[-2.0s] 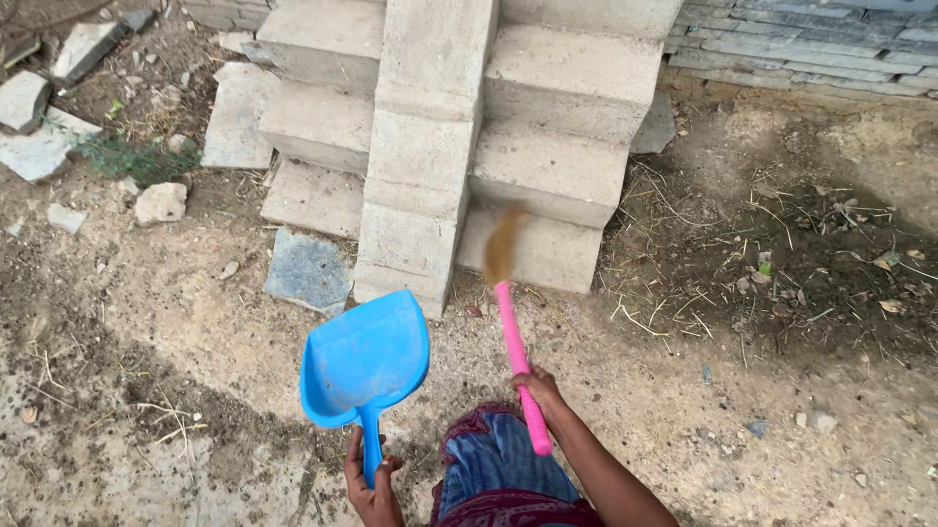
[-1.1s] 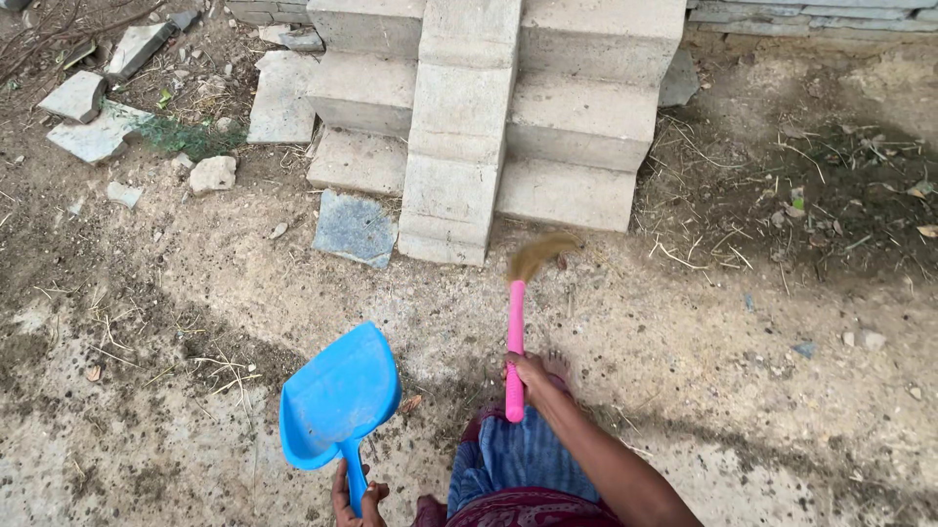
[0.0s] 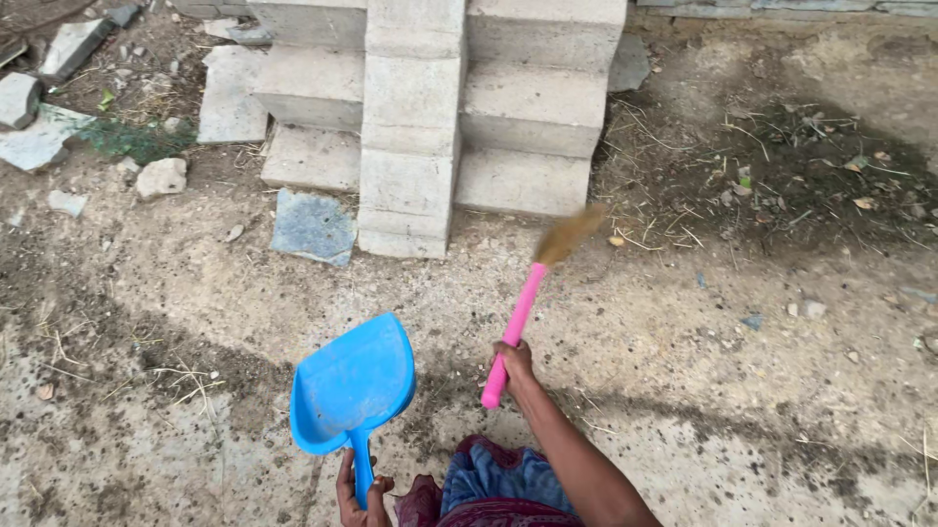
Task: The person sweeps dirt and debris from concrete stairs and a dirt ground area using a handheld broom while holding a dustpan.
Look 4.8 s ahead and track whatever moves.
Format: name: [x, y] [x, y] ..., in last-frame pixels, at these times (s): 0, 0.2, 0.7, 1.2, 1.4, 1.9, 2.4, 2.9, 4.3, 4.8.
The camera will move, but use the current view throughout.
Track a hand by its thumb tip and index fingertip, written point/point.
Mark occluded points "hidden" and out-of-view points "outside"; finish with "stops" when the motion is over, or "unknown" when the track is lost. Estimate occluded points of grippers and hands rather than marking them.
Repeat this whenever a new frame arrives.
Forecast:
blue plastic dustpan: [353, 389] [373, 371] [377, 380] [342, 425] [350, 411] [389, 411] [432, 410] [433, 419] outside outside
grass broom with pink handle: [525, 300] [514, 301] [545, 299] [489, 304] [482, 315] [664, 312] [688, 303] [561, 329] [618, 421] [647, 469]
left hand: [376, 478]/[346, 453] [391, 467]/[363, 440] [397, 476]/[367, 450] [377, 509]/[341, 485] [386, 506]/[352, 483] [419, 508]/[387, 485] [461, 515]/[424, 485] outside/[434, 502] outside outside
right hand: [500, 337]/[505, 336] [521, 352]/[524, 347] [527, 356]/[535, 343] [461, 345]/[465, 340] [488, 366]/[489, 358] [622, 336]/[626, 335] [670, 325]/[670, 326] [583, 393]/[587, 365] [606, 479]/[610, 471] [619, 514]/[622, 515]

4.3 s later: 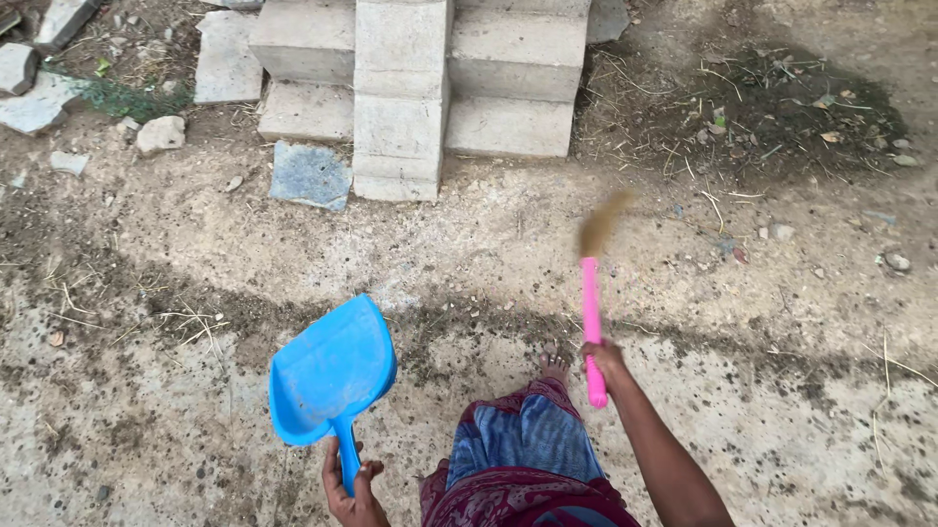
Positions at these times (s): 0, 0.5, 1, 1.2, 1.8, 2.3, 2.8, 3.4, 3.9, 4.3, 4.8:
blue plastic dustpan: [333, 375] [333, 367] [283, 366] [281, 340] [261, 349] [253, 350] [281, 340] [263, 362] [154, 373] [118, 383] [112, 334]
grass broom with pink handle: [591, 293] [617, 330] [528, 254] [463, 274] [444, 229] [432, 223] [398, 260] [363, 241] [277, 262] [265, 251] [264, 174]
left hand: [361, 464]/[332, 440] [359, 461]/[330, 437] [330, 447]/[297, 431] [329, 416]/[295, 402] [320, 406]/[286, 402] [319, 395]/[284, 397] [336, 380]/[312, 378] [315, 400]/[296, 396] [201, 420]/[183, 414] [165, 428]/[147, 420] [164, 365]/[145, 363]
right hand: [581, 343]/[584, 338] [592, 370]/[595, 373] [530, 310]/[535, 304] [497, 318]/[498, 310] [494, 261]/[487, 247] [477, 252]/[473, 240] [430, 291]/[431, 279] [382, 290]/[388, 278] [328, 301]/[331, 282] [310, 287]/[311, 269] [280, 215]/[283, 212]

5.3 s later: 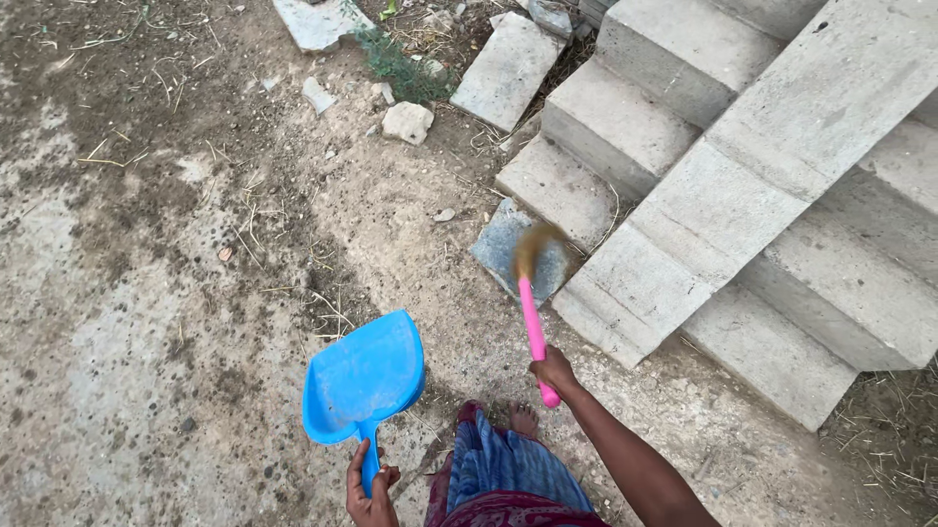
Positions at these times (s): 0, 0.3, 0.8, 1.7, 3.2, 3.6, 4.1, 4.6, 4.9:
blue plastic dustpan: [363, 382] [354, 379] [377, 335] [354, 211] [319, 190] [277, 209] [276, 204] [285, 192] [298, 177]
grass broom with pink handle: [531, 307] [537, 306] [543, 274] [563, 225] [491, 172] [487, 154] [448, 186] [423, 171] [452, 157]
left hand: [380, 471]/[363, 445] [377, 459]/[359, 437] [397, 416]/[380, 396] [353, 284]/[345, 261] [315, 262]/[307, 240] [290, 275]/[278, 256] [287, 271]/[274, 253] [292, 259]/[280, 240] [302, 236]/[292, 218]
right hand: [530, 366]/[533, 362] [524, 367]/[527, 363] [552, 346]/[561, 324] [533, 254]/[532, 258] [478, 220]/[481, 224] [475, 194]/[481, 194] [412, 191]/[413, 192] [402, 212]/[405, 220] [466, 219]/[471, 217]

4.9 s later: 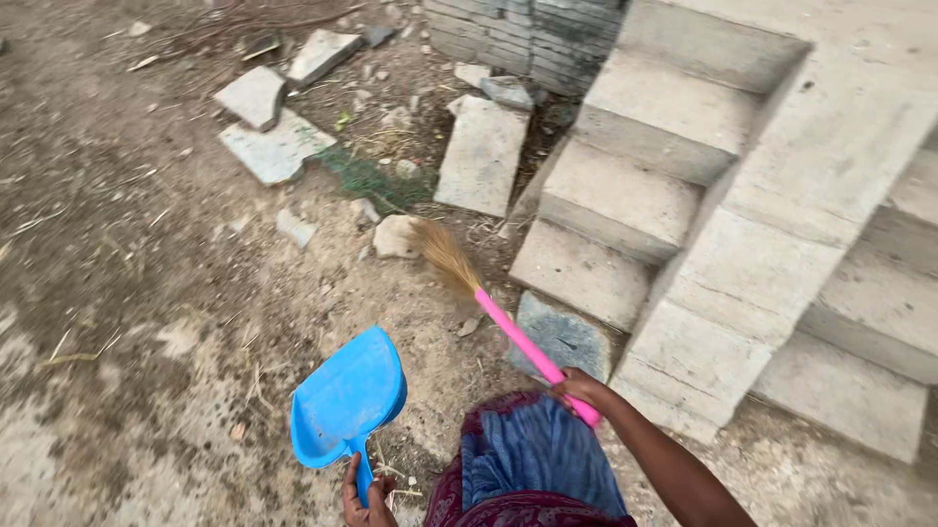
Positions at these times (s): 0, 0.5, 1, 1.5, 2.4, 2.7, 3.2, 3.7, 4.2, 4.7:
blue plastic dustpan: [347, 401] [429, 284] [477, 235] [467, 213] [523, 100] [606, 61] [641, 9] outside outside outside
grass broom with pink handle: [501, 319] [642, 245] [692, 171] [601, 141] [754, 32] outside outside outside outside outside
left hand: [374, 475]/[354, 452] [441, 364]/[425, 340] [485, 312]/[470, 288] [475, 277]/[462, 257] [496, 156]/[496, 138] [582, 117]/[583, 100] [620, 66]/[618, 52] outside outside outside
right hand: [541, 389]/[542, 381] [619, 300]/[622, 305] [674, 276]/[676, 272] [639, 215]/[621, 211] [753, 133]/[765, 124] [853, 55]/[867, 41] outside outside outside outside

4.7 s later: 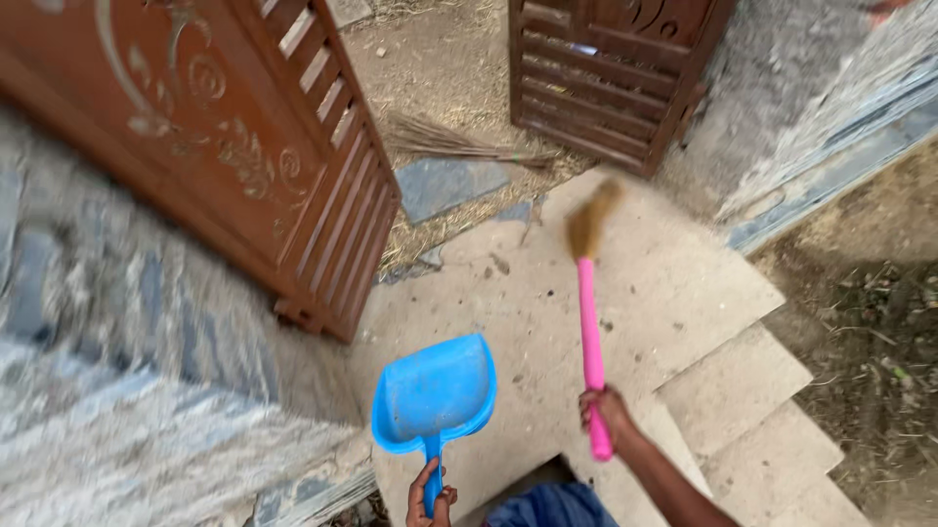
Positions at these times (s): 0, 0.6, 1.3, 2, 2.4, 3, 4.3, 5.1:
blue plastic dustpan: [434, 398] [437, 299] [392, 167] [381, 123] [403, 83] [404, 67] outside [322, 16]
grass broom with pink handle: [589, 310] [584, 244] [471, 129] [450, 125] [470, 96] [461, 24] [414, 24] outside
brown stick broom: [462, 146] [462, 146] [462, 146] [462, 146] [459, 143] [494, 83] [502, 119] [502, 119]
left hand: [439, 484]/[431, 453] [442, 392]/[432, 365] [380, 240]/[375, 216] [375, 181]/[369, 165] [409, 128]/[398, 116] [419, 101]/[406, 90] [379, 27]/[369, 17] [354, 31]/[337, 27]
right hand: [583, 392]/[578, 394] [591, 310]/[590, 311] [504, 198]/[510, 189] [482, 160]/[481, 152] [495, 112]/[493, 115] [481, 61]/[479, 57] [436, 48]/[433, 49] [392, 14]/[391, 18]

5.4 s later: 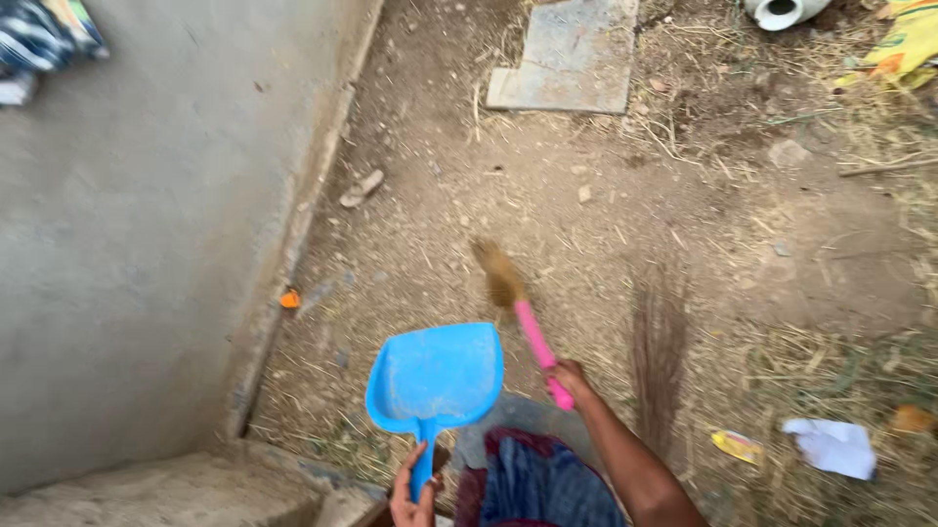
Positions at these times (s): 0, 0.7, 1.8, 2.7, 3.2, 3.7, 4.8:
blue plastic dustpan: [434, 382] [458, 339] [357, 239] [383, 126] [355, 94] [349, 59] outside
grass broom with pink handle: [529, 322] [575, 314] [503, 233] [493, 156] [481, 138] [464, 140] [565, 17]
left hand: [429, 478]/[419, 445] [449, 431]/[440, 398] [352, 306]/[347, 284] [370, 185]/[368, 167] [329, 145]/[332, 129] [317, 110]/[322, 91] [363, 15]/outside
right hand: [541, 372]/[541, 368] [584, 365]/[585, 360] [483, 283]/[492, 272] [477, 205]/[483, 200] [442, 176]/[454, 173] [447, 166]/[452, 171] [529, 43]/[537, 45]

